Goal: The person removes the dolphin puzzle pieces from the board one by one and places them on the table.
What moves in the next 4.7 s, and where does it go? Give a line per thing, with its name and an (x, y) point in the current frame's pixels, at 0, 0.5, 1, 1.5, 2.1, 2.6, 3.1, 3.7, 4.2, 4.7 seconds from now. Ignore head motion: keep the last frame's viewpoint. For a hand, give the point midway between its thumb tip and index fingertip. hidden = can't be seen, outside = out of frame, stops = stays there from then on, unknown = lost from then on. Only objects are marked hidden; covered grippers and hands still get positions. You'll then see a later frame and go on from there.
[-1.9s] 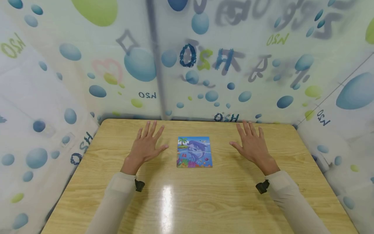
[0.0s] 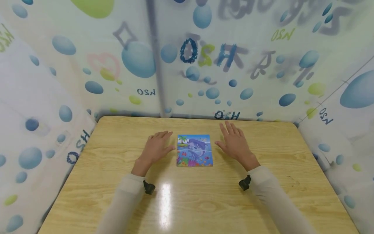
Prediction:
puzzle piece with palm tree: (183, 140) (183, 140) (183, 140) (183, 140) (183, 140) (183, 138) (184, 139) (199, 136) (218, 137) (222, 138)
left hand: (170, 140) (177, 145) (180, 148) stops
right hand: (215, 133) (204, 136) (192, 142) (183, 142) (184, 139) (184, 138) (184, 137) (198, 133) (218, 135) (223, 136)

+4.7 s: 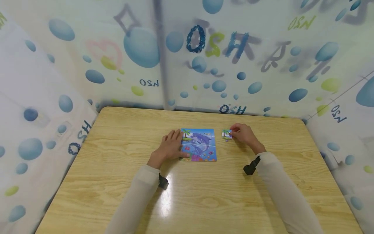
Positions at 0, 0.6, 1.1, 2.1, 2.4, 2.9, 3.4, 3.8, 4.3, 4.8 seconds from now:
puzzle piece with dolphin head and sky: (198, 135) (198, 135) (198, 135) (198, 135) (197, 133) (197, 132) (198, 134) (207, 131) (222, 131) (235, 133)
right hand: (228, 132) (226, 131) (204, 134) (195, 133) (196, 133) (197, 134) (199, 132) (208, 130) (223, 129) (237, 131)

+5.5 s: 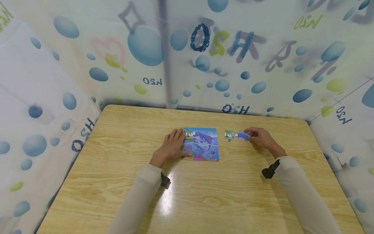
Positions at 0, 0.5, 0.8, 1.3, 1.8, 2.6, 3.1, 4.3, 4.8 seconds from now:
blue corner puzzle piece with sky and clouds: (212, 133) (212, 133) (212, 133) (212, 133) (211, 133) (213, 132) (227, 132) (251, 135) (256, 136)
right hand: (244, 135) (234, 131) (219, 134) (208, 135) (208, 135) (212, 133) (227, 132) (252, 135) (256, 137)

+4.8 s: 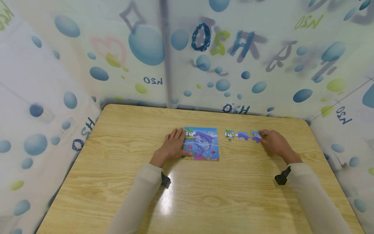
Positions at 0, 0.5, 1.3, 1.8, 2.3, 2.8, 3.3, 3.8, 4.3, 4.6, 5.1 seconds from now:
blue edge puzzle piece with water: (191, 143) (191, 143) (191, 143) (191, 143) (191, 143) (191, 143) (190, 142) (191, 142) (200, 142) (212, 143) (223, 145)
right hand: (256, 136) (256, 137) (236, 135) (216, 137) (199, 139) (190, 142) (190, 143) (191, 140) (200, 138) (212, 140) (225, 142)

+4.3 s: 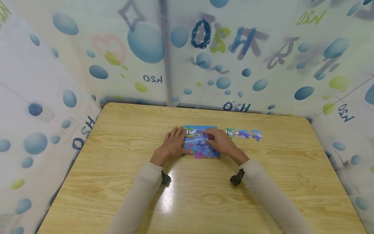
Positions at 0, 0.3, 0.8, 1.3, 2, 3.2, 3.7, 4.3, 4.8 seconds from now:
blue edge puzzle piece with water: (200, 140) (212, 141) (224, 143) (231, 144) (231, 145) hidden (232, 144) stops
right hand: (201, 137) (212, 139) (225, 141) (233, 144) (233, 144) (208, 140) (200, 141) stops

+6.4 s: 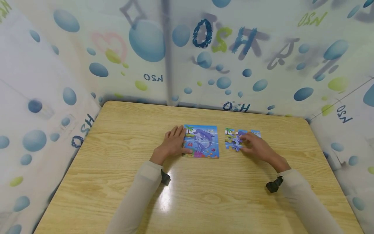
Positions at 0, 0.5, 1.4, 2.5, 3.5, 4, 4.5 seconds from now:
puzzle piece with dolphin belly: (237, 143) (244, 144) (244, 144) (246, 142) stops
right hand: (237, 144) (244, 146) (244, 144) (214, 141) (209, 141) (209, 141) (213, 138)

